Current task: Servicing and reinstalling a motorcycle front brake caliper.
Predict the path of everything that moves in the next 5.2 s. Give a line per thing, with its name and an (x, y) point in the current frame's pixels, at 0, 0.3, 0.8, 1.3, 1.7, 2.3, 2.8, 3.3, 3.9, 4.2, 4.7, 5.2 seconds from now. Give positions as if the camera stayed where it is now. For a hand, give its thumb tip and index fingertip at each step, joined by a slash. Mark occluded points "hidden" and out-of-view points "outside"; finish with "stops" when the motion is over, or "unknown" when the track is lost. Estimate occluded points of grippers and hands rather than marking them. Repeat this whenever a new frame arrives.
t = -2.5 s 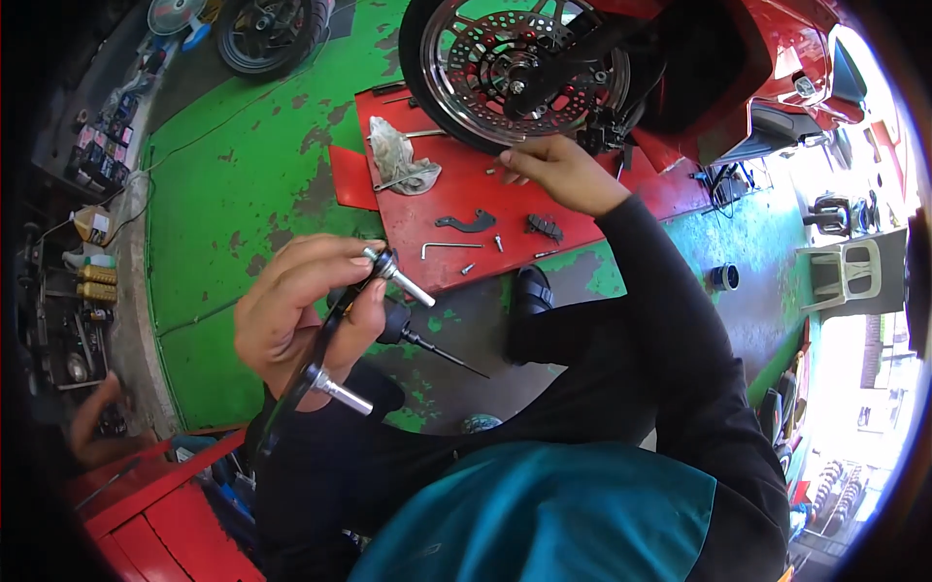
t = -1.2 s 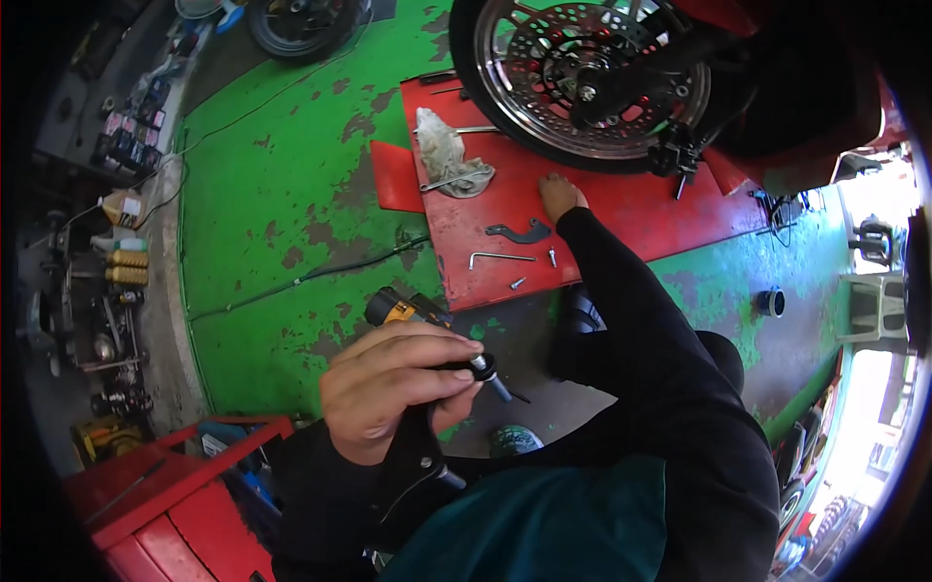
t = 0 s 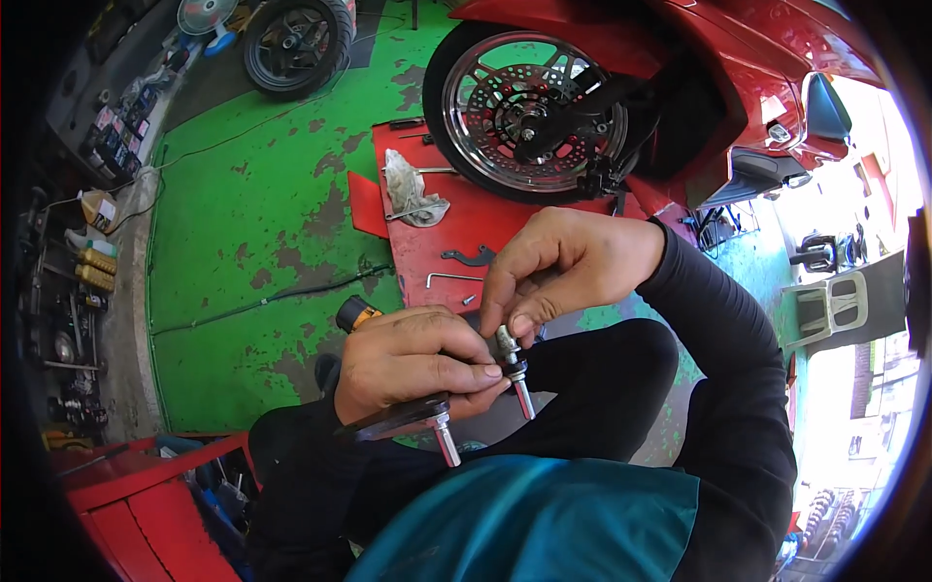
black caliper bracket with silver pins: (422, 410) (424, 416) (435, 424) (441, 433) (438, 437) (448, 449) (452, 451) (456, 451) (462, 455) (460, 454) (461, 458) (447, 449)
small silver nut: (505, 339) (508, 345) (516, 358) (515, 363) (514, 360) hidden hidden (524, 366) hidden hidden hidden hidden
left hand: (495, 385)/(498, 376) (497, 394)/(501, 383) (498, 398)/(500, 389) (503, 403)/(509, 394) (503, 402)/(508, 395) (503, 419)/(510, 402) (505, 416)/(508, 402) (508, 413)/(507, 405) (508, 421)/(512, 405) (508, 420)/(512, 404) (511, 421)/(516, 409) (503, 416)/(509, 404)
right hand: (514, 331)/(484, 329) (518, 344)/(491, 342) (515, 358)/(505, 351) (508, 366)/(527, 350) (485, 355)/(529, 342) (529, 380)/(545, 360) (535, 388)/(543, 362) (537, 392)/(544, 361) (545, 394)/(555, 366) (535, 391)/(549, 370) (531, 391)/(540, 381) (526, 389)/(528, 382)

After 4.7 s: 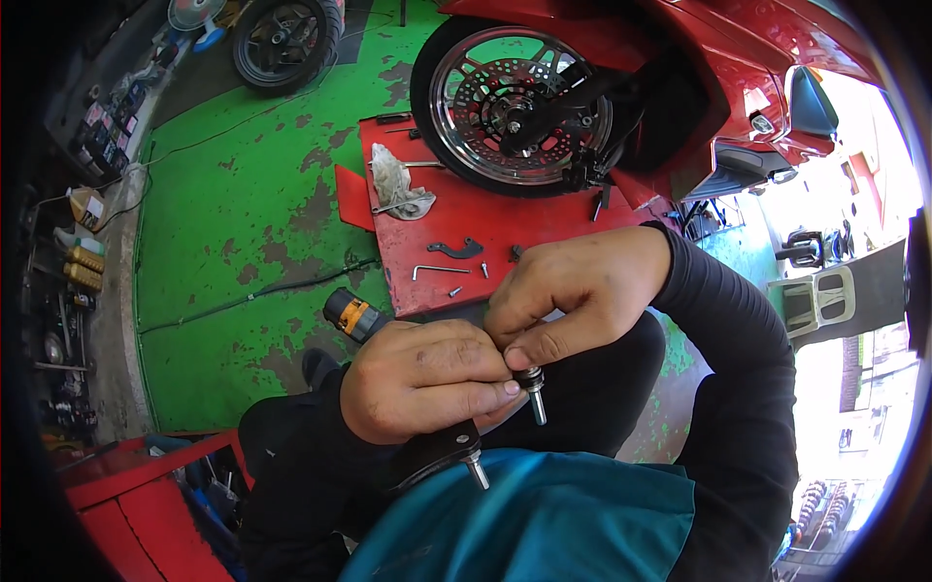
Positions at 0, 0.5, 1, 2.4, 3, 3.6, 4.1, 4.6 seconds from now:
black caliper bracket with silver pins: (453, 439) (438, 431) (419, 316) (303, 276) (308, 303) (267, 314) (193, 364) (224, 343)
black and orange impact wrench: (352, 314) (352, 314) (352, 314) (352, 314) (369, 331) (354, 336) (340, 311) (366, 315)
long socket extension bar: hidden hidden (449, 374) (449, 374) (432, 372) (350, 408) (280, 316) (293, 322)
small silver nut: hidden hidden hidden hidden (322, 271) (282, 287) (207, 352) (234, 335)
left hand: (502, 402)/(507, 387) (494, 397)/(500, 382) (485, 334)/(453, 255) (358, 277)/(338, 247) (311, 279)/(324, 290) (267, 296)/(291, 297) (191, 356)/(206, 368) (221, 334)/(236, 347)
right hand: (521, 370)/(530, 362) (517, 368)/(518, 362) (509, 316)/(514, 310) (309, 214)/(338, 265) (376, 324)/(339, 329) (379, 349)/(337, 321) (351, 340)/(349, 294) (397, 347)/(385, 288)

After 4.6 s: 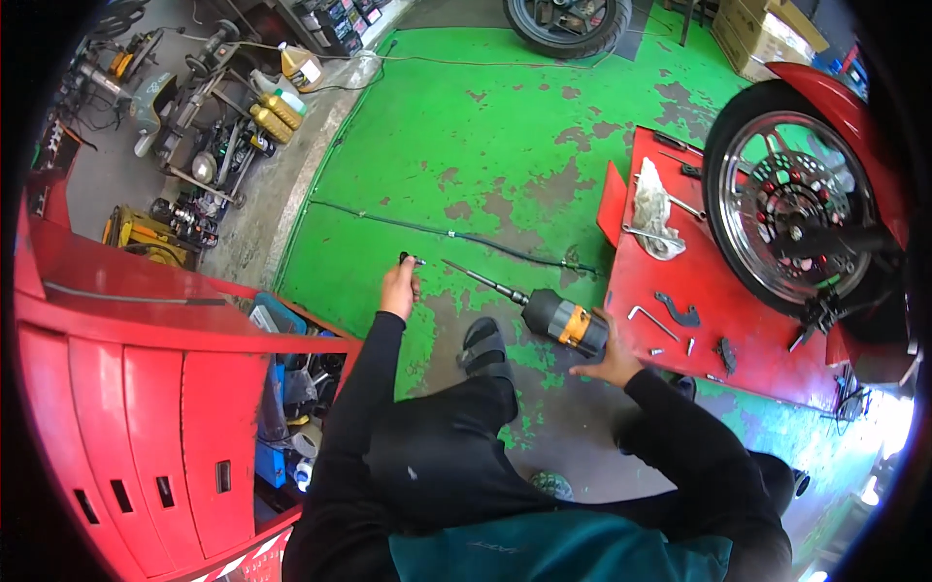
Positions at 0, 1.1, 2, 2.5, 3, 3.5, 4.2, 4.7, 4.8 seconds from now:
black caliper bracket with silver pins: (406, 263) (421, 254) (431, 252) (440, 234) (436, 240) (449, 233) (450, 228) (463, 228) (458, 233)
black and orange impact wrench: (565, 322) (570, 351) (568, 352) (556, 360) (548, 379) (563, 371) (564, 366) (567, 386) (570, 382)
long socket extension bar: (484, 281) (490, 294) (481, 295) (481, 291) (476, 302) (491, 295) (492, 289) (499, 304) (498, 305)
small silver nut: (421, 262) (435, 247) hidden hidden hidden hidden hidden hidden hidden
left hand: (408, 254)/(415, 273) (423, 246)/(438, 248) (431, 249)/(443, 260) (446, 234)/(435, 259) (444, 237)/(433, 257) (457, 231)/(446, 255) (459, 230)/(451, 252) (468, 235)/(455, 250) (466, 238)/(454, 251)
right hand: (573, 368)/(596, 308) (564, 380)/(588, 342) (560, 384)/(590, 333) (550, 395)/(567, 339) (537, 364)/(537, 343) (549, 347)/(540, 343) (547, 354)/(540, 341) (562, 365)/(549, 364) (564, 355)/(548, 361)

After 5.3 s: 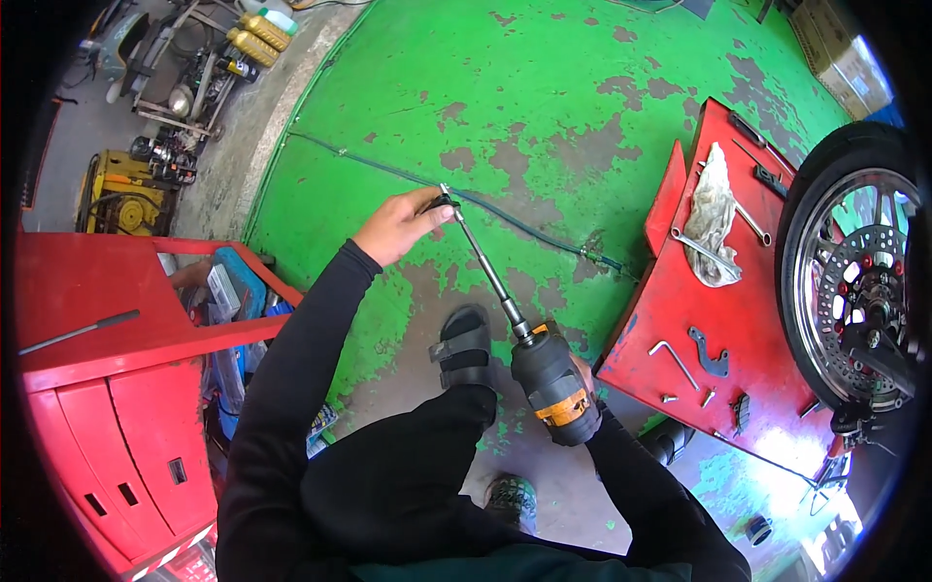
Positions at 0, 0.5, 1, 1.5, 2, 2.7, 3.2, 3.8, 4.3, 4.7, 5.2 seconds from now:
black caliper bracket with silver pins: (438, 204) (434, 213) (398, 175) (385, 200) (380, 246) (453, 273) (444, 268) hidden hidden hidden outside
black and orange impact wrench: (555, 387) (556, 389) (529, 391) (560, 387) stops
long socket extension bar: (489, 272) (489, 273) (483, 238) (464, 224) (395, 299) (458, 342) (486, 429) hidden hidden hidden hidden
left hand: (450, 211)/(450, 208) (456, 223)/(458, 198) (423, 186)/(427, 176) (404, 201)/(408, 184) (394, 236)/(354, 170) (474, 279)/(481, 224) (479, 258)/(480, 214) unknown
right hand: (537, 377)/(535, 360) (546, 363)/(534, 357) (531, 386)/(530, 360) (610, 466)/(602, 428) (543, 335)/(561, 294) (509, 345)/(530, 366) (532, 367)/(553, 372) outside outside outside outside

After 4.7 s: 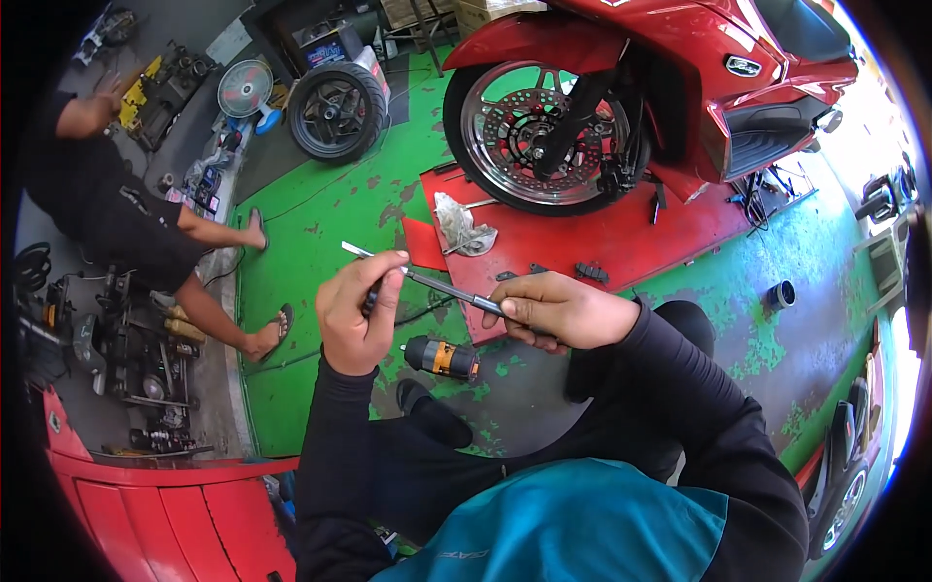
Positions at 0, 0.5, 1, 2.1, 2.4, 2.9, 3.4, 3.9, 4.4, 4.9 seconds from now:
black caliper bracket with silver pins: (374, 291) (372, 271) (380, 264) (372, 268) (382, 273) (411, 271) (428, 295) (457, 293) (491, 299) (479, 291)
long socket extension bar: (454, 292) (438, 295) (446, 287) (501, 315) (509, 310) stops
left hand: (393, 269)/(397, 255) (406, 256)/(401, 242) (401, 241)/(401, 227) (374, 261)/(371, 223) (389, 278)/(353, 227) (422, 276)/(372, 219) (438, 295)/(413, 238) (442, 305)/(398, 232) (464, 321)/(474, 277) (471, 314)/(470, 283)
right hand: (502, 304)/(503, 329) (464, 323)/(464, 351) (470, 321)/(473, 326) (517, 313)/(509, 307) (458, 268)/(456, 265) (430, 268)/(435, 257) (450, 285)/(453, 278) (493, 263)/(471, 269) (513, 259)/(480, 271) (493, 269)/(488, 286)

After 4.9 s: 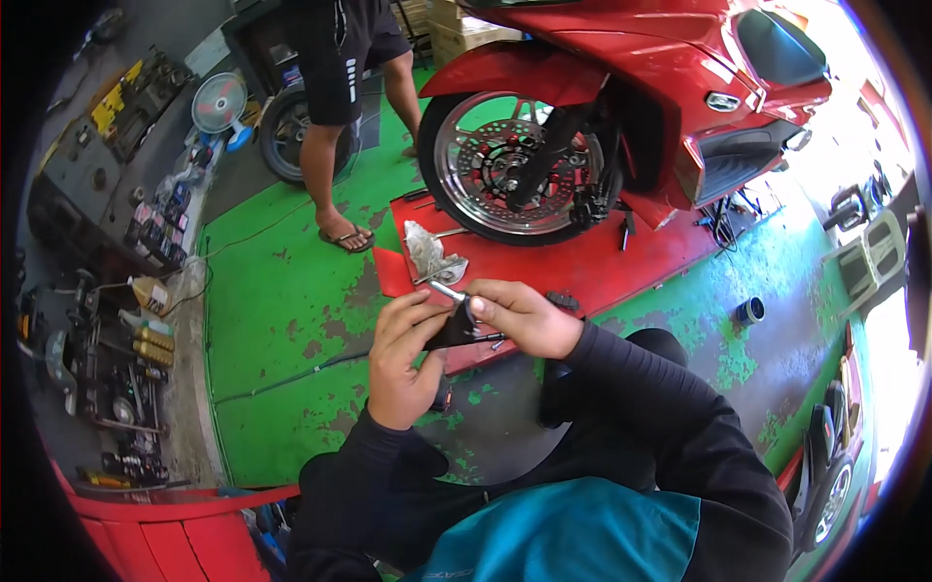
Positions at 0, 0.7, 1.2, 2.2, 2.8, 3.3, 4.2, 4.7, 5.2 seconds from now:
black caliper bracket with silver pins: (457, 324) (350, 355) (281, 504) (294, 492) (305, 488) (313, 492) (312, 497) (285, 520) (234, 432)
small shiny lighter-like item: hidden hidden hidden hidden hidden hidden hidden (420, 424) (338, 104)
left hand: (449, 348)/(448, 317) (348, 338)/(347, 330) (298, 508)/(286, 485) (294, 496)/(293, 483) (306, 491)/(305, 477) (313, 492)/(312, 480) (312, 499)/(311, 485) (286, 521)/(284, 508) (244, 440)/(244, 418)
right hand: (471, 303)/(465, 319) (489, 525)/(481, 526) (491, 525)/(481, 530) (473, 546)/(464, 537) (457, 529)/(451, 524) (460, 547)/(462, 547) (477, 559)/(472, 550) (424, 425)/(423, 425) (341, 96)/(336, 110)

